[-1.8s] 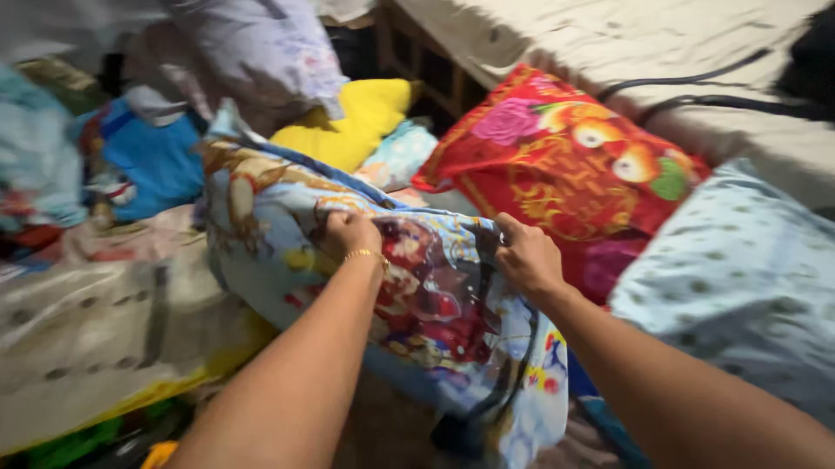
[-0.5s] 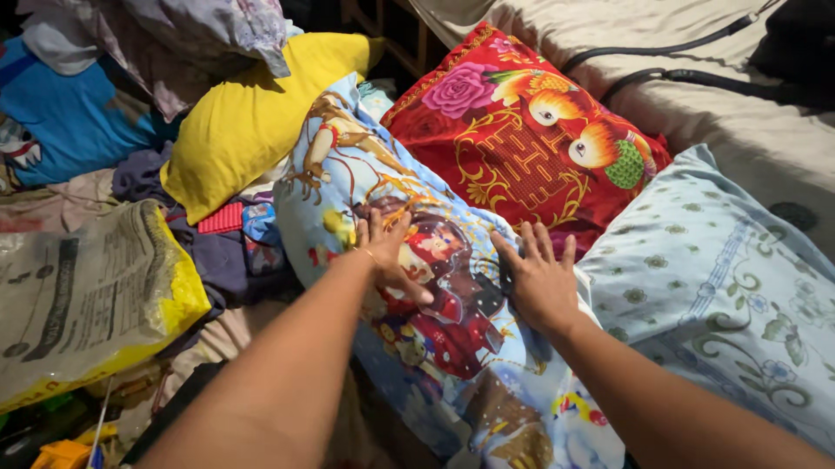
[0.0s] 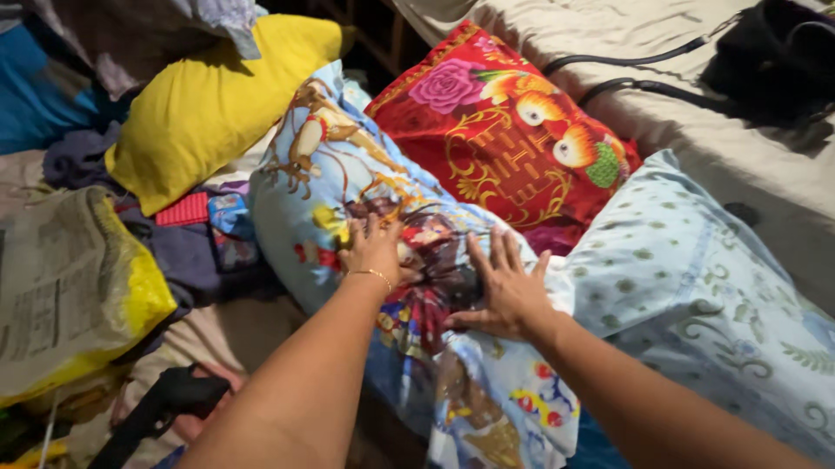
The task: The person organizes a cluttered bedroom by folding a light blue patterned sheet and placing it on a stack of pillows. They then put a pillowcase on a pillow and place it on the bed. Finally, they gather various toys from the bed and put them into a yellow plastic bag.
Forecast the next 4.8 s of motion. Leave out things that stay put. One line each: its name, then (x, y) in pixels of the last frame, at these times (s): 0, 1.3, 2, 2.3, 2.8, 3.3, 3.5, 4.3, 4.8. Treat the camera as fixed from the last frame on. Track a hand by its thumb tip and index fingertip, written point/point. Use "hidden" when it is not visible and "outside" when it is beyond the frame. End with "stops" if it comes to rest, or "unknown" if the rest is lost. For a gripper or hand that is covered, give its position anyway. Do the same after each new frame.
blue Christmas-print pillow: (411, 274) (405, 273) (472, 214) (494, 161) (538, 138) (522, 139) (529, 137) (550, 138) (565, 113)
left hand: (411, 274)/(399, 223) (354, 268)/(352, 268) (316, 96)/(303, 107) (336, 24)/(323, 37) (477, 1)/(465, 6) (529, 94)/(420, 70) (525, 94)/(420, 67) (502, 135)/(434, 178) (523, 74)/(477, 107)
right hand: (451, 326)/(473, 234) (482, 267)/(471, 240) (530, 113)/(537, 87) (564, 43)/(573, 17) (627, 52)/(649, 15) (612, 119)/(627, 87) (617, 97)/(627, 67) (589, 106)/(646, 55) (662, 2)/outside

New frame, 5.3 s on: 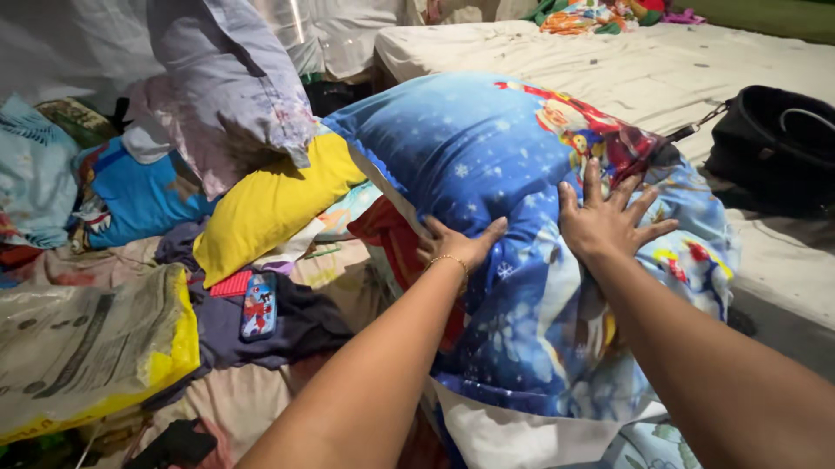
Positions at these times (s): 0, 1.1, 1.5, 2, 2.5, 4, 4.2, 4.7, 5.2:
blue Christmas-print pillow: (535, 241) (217, 203) stops
orange toy truck with white cab: hidden outside outside outside outside outside outside outside (86, 440)
left hand: (503, 223)/(421, 215) (323, 265)/(281, 227) (214, 336)/(157, 296) (79, 404)/(12, 370) (27, 406)/outside outside outside outside (103, 453)/(82, 451)
right hand: (563, 183)/(597, 156) (422, 201)/(460, 150) (306, 269)/(338, 207) (193, 324)/(217, 263) (147, 325)/(164, 262) (48, 457)/(28, 384) (66, 465)/(54, 391) (120, 448)/(105, 386) (139, 374)/(168, 349)

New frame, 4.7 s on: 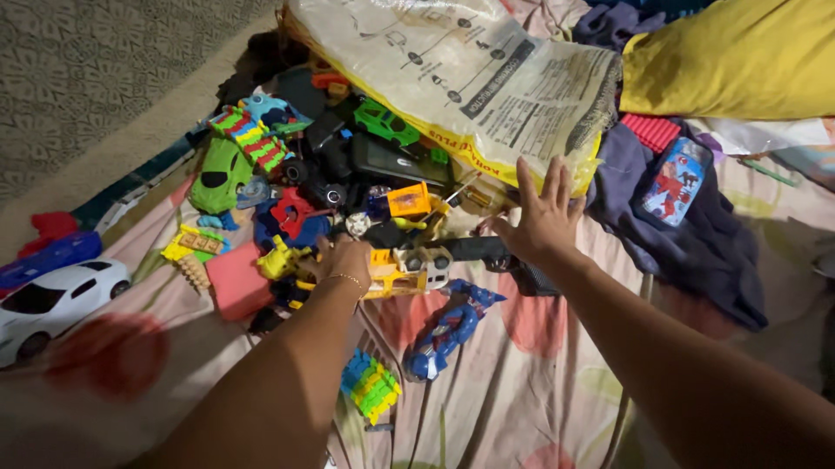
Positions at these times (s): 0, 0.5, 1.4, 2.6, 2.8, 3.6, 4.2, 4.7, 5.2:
yellow and white plastic bag: (463, 78) (463, 78) (482, 60) (479, 96) (457, 88) (601, 113) (552, 214) (602, 201) outside
orange toy truck with white cab: (389, 272) (506, 212) (747, 173) hidden hidden outside stops
left hand: (362, 272)/(367, 257) (473, 214)/(463, 197) (537, 172)/(532, 159) (512, 79)/(515, 47) (484, 55)/(484, 23) (513, 151)/(496, 135) (559, 176)/(540, 169) (542, 108)/(534, 91) (679, 186)/(667, 172)
right hand: (489, 225)/(521, 162) (562, 184)/(578, 172) (763, 159)/(801, 158) (577, 176)/(582, 141) (566, 175)/(574, 150) (735, 80)/(737, 61) (626, 171)/(612, 172) (689, 203)/(694, 208) outside

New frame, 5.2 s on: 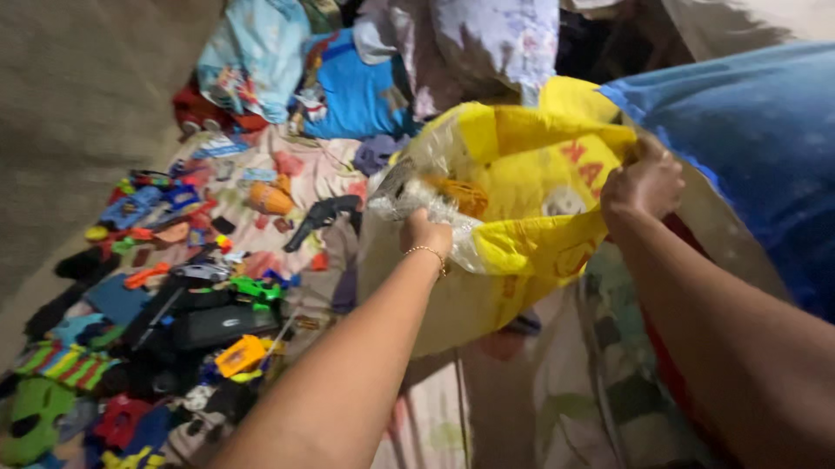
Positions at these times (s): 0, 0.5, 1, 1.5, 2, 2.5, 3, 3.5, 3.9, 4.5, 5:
yellow and white plastic bag: (496, 221) (511, 260) (513, 285) (446, 285) stops
left hand: (435, 223)/(427, 216) (480, 248)/(467, 227) (484, 271)/(483, 255) (445, 259)/(421, 220) (328, 281)/(287, 237) (176, 359)/(96, 318) (94, 403)/(20, 353) (170, 349)/(114, 296) (177, 321)/(123, 270) (222, 267)/(169, 219) (185, 286)/(127, 241)
right hand: (626, 169)/(629, 155) (643, 237)/(654, 224) (572, 264)/(585, 212) (506, 235)/(522, 199) (405, 252)/(422, 195) (272, 305)/(284, 231) (218, 327)/(231, 251) (268, 305)/(291, 231) (284, 283)/(301, 210) (302, 249)/(319, 182) (296, 255)/(307, 187)

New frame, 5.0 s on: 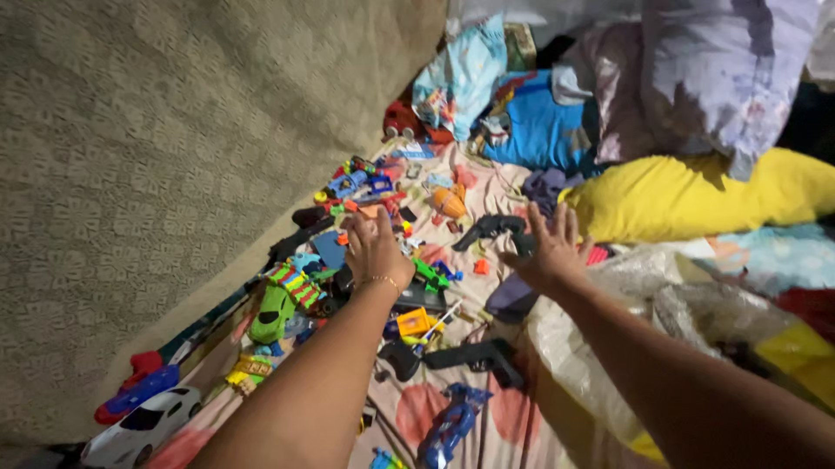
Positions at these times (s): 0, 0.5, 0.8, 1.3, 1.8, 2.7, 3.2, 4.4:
white toy sports car: (141, 427) (141, 427) (141, 427) (141, 427) (141, 427) (364, 285) (671, 298) hidden
left hand: (404, 255)/(381, 205) (380, 285)/(356, 231) (308, 317)/(273, 264) (230, 354)/(194, 309) (201, 422)/(152, 363) (404, 287)/(348, 274) (623, 320)/(596, 271) (462, 293)/(447, 239)
right hand: (502, 260)/(531, 204) (466, 284)/(498, 228) (400, 308)/(427, 250) (311, 338)/(334, 274) (283, 353)/(303, 288) (401, 317)/(401, 296) (671, 323)/(681, 324) (542, 285)/(585, 259)

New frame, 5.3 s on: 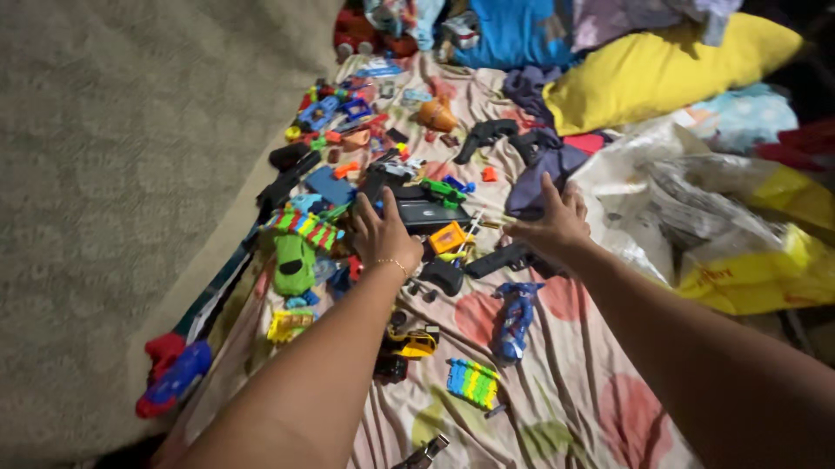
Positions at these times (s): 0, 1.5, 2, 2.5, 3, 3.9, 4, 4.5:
blue, green and yellow toy track piece: (472, 383) (472, 383) (472, 383) (472, 383) (472, 383) (472, 383) (466, 408) (456, 399)
left hand: (418, 239)/(384, 187) (563, 230)/(527, 179) (524, 269)/(489, 211) (466, 332)/(427, 276) (424, 384)/(378, 334) outside/(408, 423) outside/(410, 426) outside/(409, 438)
right hand: (503, 234)/(546, 172) (620, 248)/(646, 177) (601, 263)/(632, 188) (554, 315)/(571, 233) (505, 362)/(509, 279) (500, 445)/(464, 381) (502, 450)/(457, 391) (487, 414)/(475, 391)

